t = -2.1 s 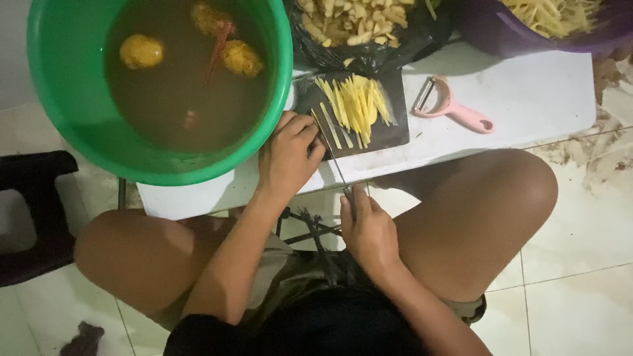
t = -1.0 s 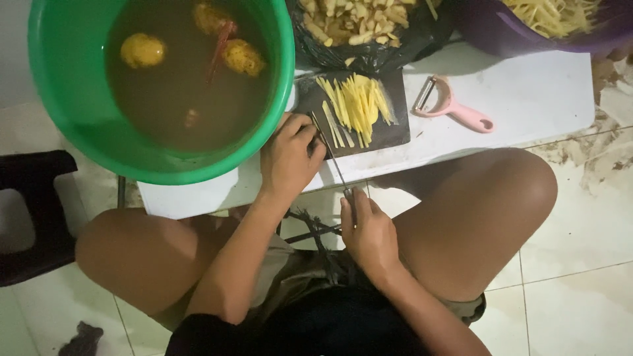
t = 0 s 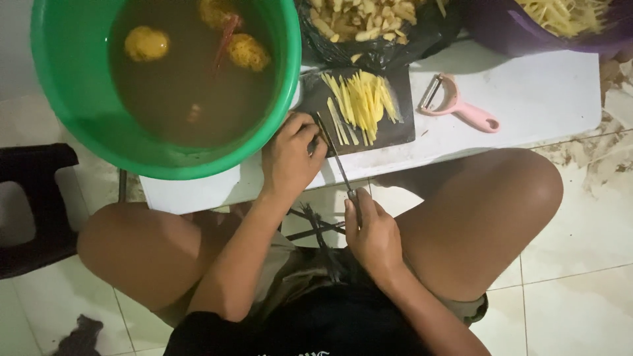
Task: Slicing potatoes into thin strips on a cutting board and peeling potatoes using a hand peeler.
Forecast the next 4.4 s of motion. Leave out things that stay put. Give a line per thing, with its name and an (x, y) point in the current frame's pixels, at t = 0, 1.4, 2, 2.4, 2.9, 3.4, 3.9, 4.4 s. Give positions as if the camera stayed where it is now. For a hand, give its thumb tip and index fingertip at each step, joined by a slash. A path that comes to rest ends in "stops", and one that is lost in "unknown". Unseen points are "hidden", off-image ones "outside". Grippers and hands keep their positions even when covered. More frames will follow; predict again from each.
kitchen knife: (341, 168) (360, 181) (361, 175) (355, 178) (378, 161) (454, 111) (459, 116) (454, 117)
left hand: (319, 136)/(318, 133) (320, 134)/(319, 132) (354, 158)/(338, 132) (336, 151)/(342, 118) (332, 139)/(335, 119) (359, 83)/(365, 67) (357, 81)/(363, 60) (346, 85)/(361, 59)
right hand: (348, 204)/(357, 190) (369, 226)/(379, 210) (370, 205)/(378, 190) (368, 208)/(369, 196) (394, 195)/(391, 180) (460, 160)/(438, 149) (472, 163)/(454, 145) (467, 165)/(449, 146)

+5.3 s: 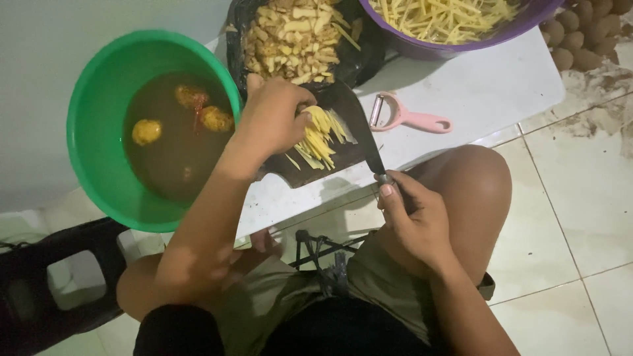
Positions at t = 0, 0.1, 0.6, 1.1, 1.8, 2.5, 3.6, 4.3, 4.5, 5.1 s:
kitchen knife: (371, 151) (369, 153) (364, 159) (352, 169) (322, 199) (336, 183) stops
flat oval potato slice: (313, 113) (311, 113) (309, 115) (312, 110) (294, 182) (304, 169) (298, 160) (298, 146) (297, 147) (260, 163)
left hand: (306, 117)/(310, 107) (305, 114)/(307, 107) (294, 111)/(296, 110) (297, 116)/(297, 111) (271, 185)/(274, 177) (293, 156)/(304, 149) (280, 151)/(291, 144) (309, 152)/(296, 137) (308, 150)/(295, 137) (285, 169)/(281, 168)
right hand: (389, 187)/(377, 172) (386, 189)/(376, 173) (376, 190)/(372, 178) (366, 198)/(368, 183) (337, 221)/(339, 213) (345, 208)/(352, 196) (347, 214)/(351, 202) stops

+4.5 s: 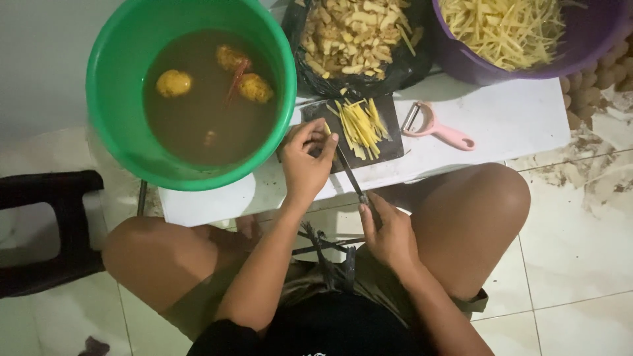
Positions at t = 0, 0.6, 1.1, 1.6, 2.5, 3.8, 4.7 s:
kitchen knife: (351, 178) (355, 178) (348, 168) (347, 166) (358, 189) (380, 175) hidden
left hand: (337, 137)/(324, 122) (338, 147)/(335, 146) (350, 169)/(342, 168) (348, 173)/(340, 169) (350, 167)/(344, 155) (321, 158)/(320, 134) (325, 156)/(321, 132)
right hand: (365, 210)/(367, 196) (366, 208)/(372, 196) (366, 208)/(368, 198) (366, 208)/(368, 199) (366, 211)/(367, 203) (378, 218)/(395, 188) outside/(570, 171)

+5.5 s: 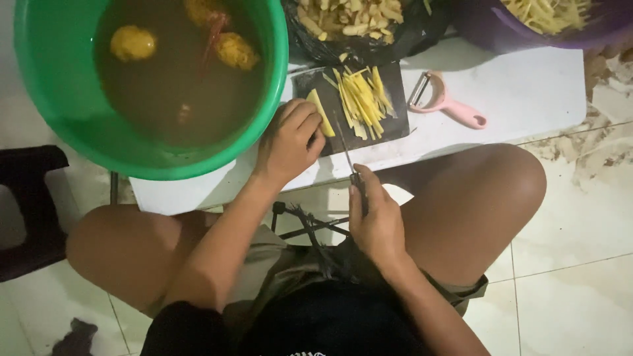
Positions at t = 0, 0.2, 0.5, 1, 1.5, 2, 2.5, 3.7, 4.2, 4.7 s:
kitchen knife: (349, 160) (341, 157) (340, 153) (339, 151) (341, 152) (340, 145) (349, 144) (337, 149) (348, 151) (340, 152)
right hand: (356, 190)/(359, 165) (350, 187)/(351, 164) (348, 183)/(347, 163) (346, 181)/(343, 170) (348, 182)/(346, 175) (347, 176)/(344, 165) (356, 176)/(354, 163) (343, 181)/(343, 171) (357, 188)/(356, 179) (348, 188)/(348, 177)

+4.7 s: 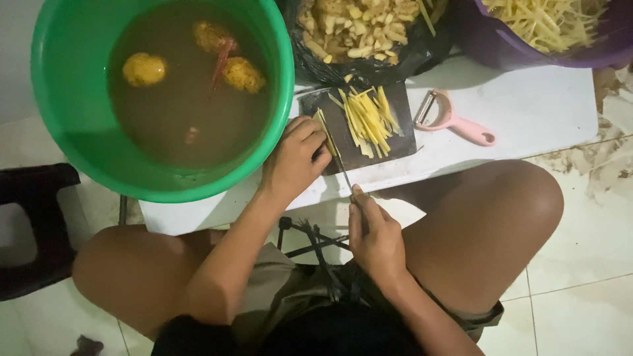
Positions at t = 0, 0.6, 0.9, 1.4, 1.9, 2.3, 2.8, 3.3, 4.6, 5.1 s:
kitchen knife: (344, 171) (341, 170) (339, 166) (357, 171) (342, 172) (341, 171) (337, 164) (345, 173) (339, 165) (345, 175)
right hand: (353, 206)/(352, 196) (350, 205)/(347, 192) (347, 200)/(344, 189) (366, 207)/(364, 196) (353, 207)/(351, 196) (351, 207)/(348, 194) (347, 199)/(345, 188) (353, 208)/(351, 198) (347, 201)/(344, 190) (353, 212)/(352, 201)

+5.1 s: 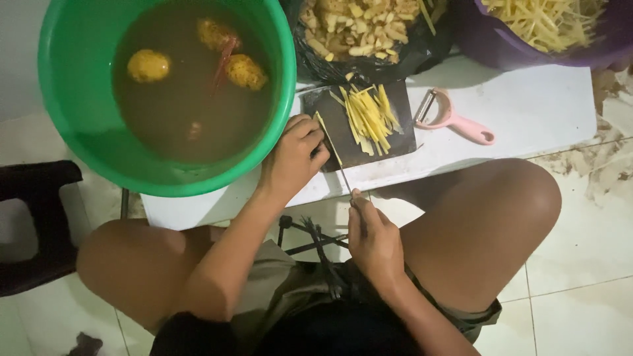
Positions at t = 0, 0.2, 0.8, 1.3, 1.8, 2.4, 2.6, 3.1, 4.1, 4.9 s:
right hand: (352, 211)/(351, 201) (348, 201)/(344, 189) (351, 207)/(349, 193) (346, 206)/(345, 194) (354, 211)/(352, 202) (350, 211)/(348, 198) (348, 209)/(346, 197) (350, 210)/(349, 199) (349, 208)/(346, 193) (350, 203)/(347, 190)

